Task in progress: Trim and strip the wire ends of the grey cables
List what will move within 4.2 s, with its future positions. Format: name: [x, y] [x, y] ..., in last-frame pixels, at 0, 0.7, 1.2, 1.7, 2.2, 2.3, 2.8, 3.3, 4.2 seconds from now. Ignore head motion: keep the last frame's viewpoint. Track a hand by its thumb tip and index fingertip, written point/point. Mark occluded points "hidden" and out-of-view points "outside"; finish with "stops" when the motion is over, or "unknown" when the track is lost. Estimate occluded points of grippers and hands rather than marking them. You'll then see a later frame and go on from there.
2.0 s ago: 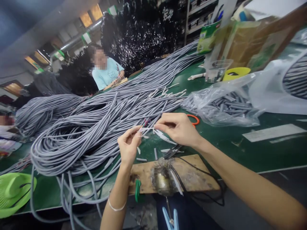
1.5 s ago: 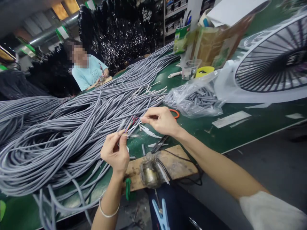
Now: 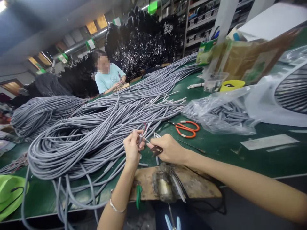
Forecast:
grey cable: [141, 135] [151, 136] [155, 135] [147, 135] [148, 133] [148, 133] [149, 133] [152, 133] [145, 136]
small black snips: [153, 146] [167, 130] [166, 126] [166, 151] [158, 132] [158, 132] [163, 132] [164, 132] [160, 134]
left hand: [139, 128]/[143, 133] [160, 139]/[155, 142] [159, 141]/[157, 141] [147, 134]/[150, 142] [147, 135]/[150, 143] [148, 135]/[150, 143] [149, 136]/[151, 142] [154, 134]/[154, 135] [148, 130]/[147, 135]
right hand: [151, 148]/[156, 156] [154, 130]/[156, 134] [158, 124]/[166, 133] [153, 149]/[154, 147] [152, 133]/[155, 131] [153, 132]/[155, 130] [154, 129]/[154, 134] [154, 130]/[161, 137] [152, 135]/[153, 141]

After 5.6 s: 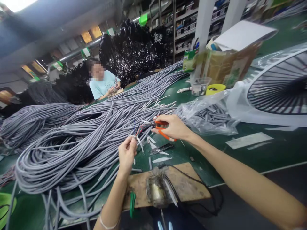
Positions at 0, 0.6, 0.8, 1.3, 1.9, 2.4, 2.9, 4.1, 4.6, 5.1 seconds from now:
grey cable: [134, 137] [139, 139] [140, 140] [140, 142] [139, 141] [106, 203] outside outside outside hidden
grey cable: hidden hidden hidden hidden hidden hidden hidden [91, 148] [79, 184] [107, 185]
orange-handled scissors: [159, 127] [153, 140] [153, 142] [155, 141] [157, 141] [162, 131] [165, 127] [175, 132] stops
left hand: [138, 138]/[137, 142] [140, 141]/[142, 141] [140, 143]/[143, 143] [141, 143]/[144, 146] [140, 144]/[142, 145] [102, 212]/[113, 200] [117, 204]/[120, 200] [92, 149]/[92, 161] [77, 187]/[86, 198] [107, 194]/[109, 187]
right hand: [151, 129]/[160, 128] [149, 142]/[150, 140] [148, 144]/[150, 142] [148, 142]/[152, 138] [151, 138]/[158, 140] [163, 130]/[165, 131] [168, 129]/[167, 128] unknown

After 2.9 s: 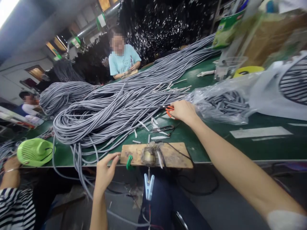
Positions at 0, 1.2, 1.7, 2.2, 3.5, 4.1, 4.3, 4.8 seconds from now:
grey cable: hidden [101, 118] [93, 141] [112, 145] [146, 117] [146, 113] [149, 112] [144, 112]
orange-handled scissors: [170, 111] [179, 116] stops
thin metal pick: hidden hidden hidden hidden [179, 123] [148, 99] [152, 98] [149, 108]
left hand: [118, 157]/[121, 156] [102, 118]/[102, 127] [92, 142]/[98, 150] [111, 150]/[114, 147] [146, 117]/[147, 117] [145, 116]/[149, 117] [147, 116]/[150, 115] [144, 113]/[147, 114]

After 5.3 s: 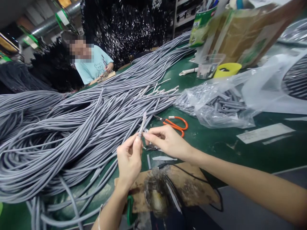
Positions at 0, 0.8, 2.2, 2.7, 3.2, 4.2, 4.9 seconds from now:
grey cable: [140, 134] [141, 134] [142, 137] [140, 136] [136, 134] [143, 136] [142, 140]
left hand: [141, 137]/[146, 139] [140, 138]/[145, 135] [141, 140]/[144, 136] [140, 140]/[141, 137] [139, 135]/[139, 136] [143, 140]/[144, 137] [141, 143]/[141, 137]
right hand: [143, 134]/[148, 145] [146, 133]/[150, 141] [146, 140]/[146, 146] [146, 138]/[146, 145] [153, 125]/[155, 133] [147, 136]/[150, 143] [146, 143]/[149, 151]

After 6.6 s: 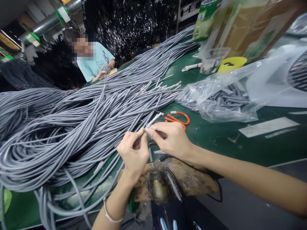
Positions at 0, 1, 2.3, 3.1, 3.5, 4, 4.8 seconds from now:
grey cable: [144, 130] [138, 127] [136, 128] [138, 129] [141, 129] [143, 128] [141, 127]
left hand: [144, 133]/[145, 130] [139, 127]/[142, 129] [136, 126]/[140, 129] [139, 127]/[143, 130] [140, 128]/[144, 132] [142, 132]/[143, 129] [139, 129]/[145, 134]
right hand: [148, 129]/[151, 137] [150, 124]/[150, 129] [148, 129]/[149, 134] [165, 121]/[156, 121] [150, 124]/[150, 125] [149, 125]/[150, 129] [148, 127]/[149, 132]

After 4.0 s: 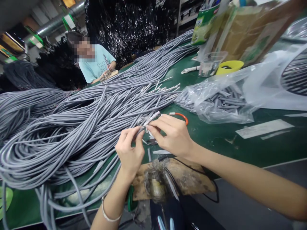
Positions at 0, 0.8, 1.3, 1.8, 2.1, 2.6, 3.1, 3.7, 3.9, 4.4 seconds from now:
grey cable: [142, 128] [140, 127] [143, 129] [134, 128] [141, 130] [141, 129] stops
thin metal pick: hidden hidden hidden hidden [155, 126] [156, 119] [189, 95] [147, 126] stops
left hand: [141, 132]/[142, 129] [139, 129]/[144, 134] [144, 132]/[146, 130] [137, 125]/[138, 132] [145, 130]/[138, 141] [143, 130]/[143, 137] [144, 131]/[145, 137] [142, 129]/[146, 135] [141, 128]/[145, 127] [143, 129]/[144, 126]
right hand: [148, 125]/[149, 129] [147, 127]/[148, 132] [146, 126]/[146, 134] [145, 128]/[147, 134] [139, 137]/[139, 122] [142, 121]/[148, 126] [170, 95]/[174, 100] [146, 130]/[148, 139] [147, 130]/[150, 141] [146, 131]/[150, 142]

